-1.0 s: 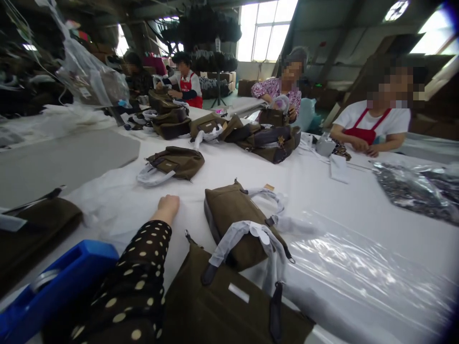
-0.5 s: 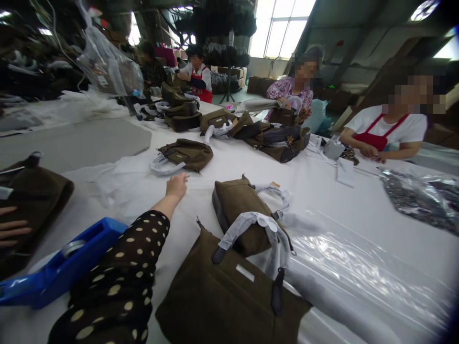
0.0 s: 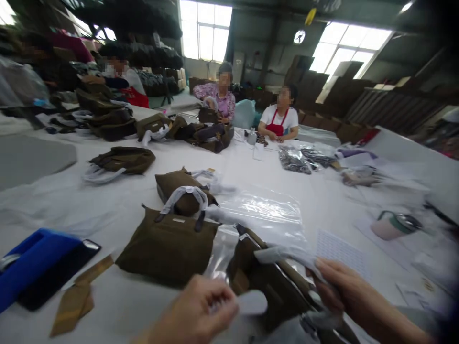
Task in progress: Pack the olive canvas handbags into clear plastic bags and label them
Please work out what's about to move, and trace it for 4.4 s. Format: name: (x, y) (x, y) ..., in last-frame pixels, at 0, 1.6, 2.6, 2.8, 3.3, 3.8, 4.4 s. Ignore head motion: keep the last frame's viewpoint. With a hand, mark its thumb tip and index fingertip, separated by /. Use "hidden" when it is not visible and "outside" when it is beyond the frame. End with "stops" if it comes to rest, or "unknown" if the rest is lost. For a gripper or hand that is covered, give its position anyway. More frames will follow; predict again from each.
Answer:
small white fastening strip: (245, 303) hidden outside outside outside outside hidden

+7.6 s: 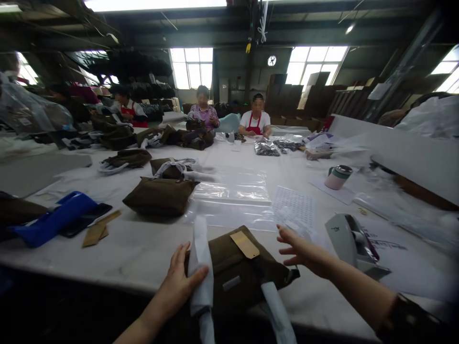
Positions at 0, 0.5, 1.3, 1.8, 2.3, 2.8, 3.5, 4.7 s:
olive canvas handbag: (233, 277) (229, 257) (225, 246) (229, 251) (229, 256) (230, 258) (226, 248) (225, 239)
left hand: (202, 264)/(188, 243) (208, 263)/(202, 233) (228, 236)/(231, 217) (230, 240)/(232, 222) (232, 244)/(233, 226) (224, 246)/(225, 236) (221, 254)/(224, 236) (158, 224)/(143, 217)
right hand: (280, 227)/(278, 228) (253, 250)/(259, 232) (233, 237)/(229, 219) (232, 242)/(229, 222) (244, 262)/(251, 241) (252, 243)/(248, 236) (245, 253)/(249, 232) (252, 231)/(252, 220)

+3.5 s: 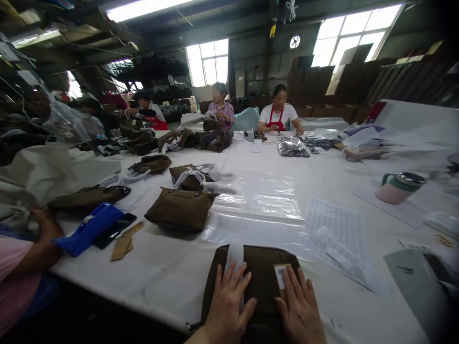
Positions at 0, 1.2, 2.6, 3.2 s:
olive canvas handbag: (255, 291) (253, 281) (256, 281) (256, 279)
left hand: (249, 302)/(252, 277) (176, 260)/(161, 249) (217, 272)/(220, 266) (209, 251)/(210, 247)
right hand: (278, 298)/(284, 273) (288, 275)/(287, 258) (289, 273)/(286, 263) (306, 263)/(304, 250)

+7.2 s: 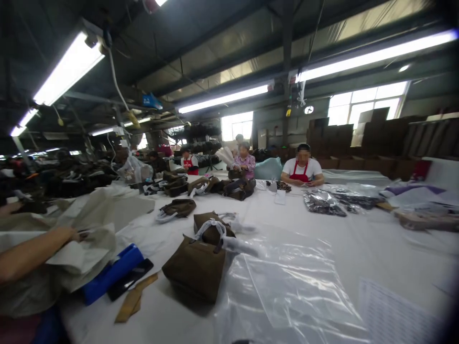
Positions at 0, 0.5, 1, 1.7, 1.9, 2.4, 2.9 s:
clear plastic bag: hidden hidden outside (308, 339) (292, 329) (283, 326) (289, 330)

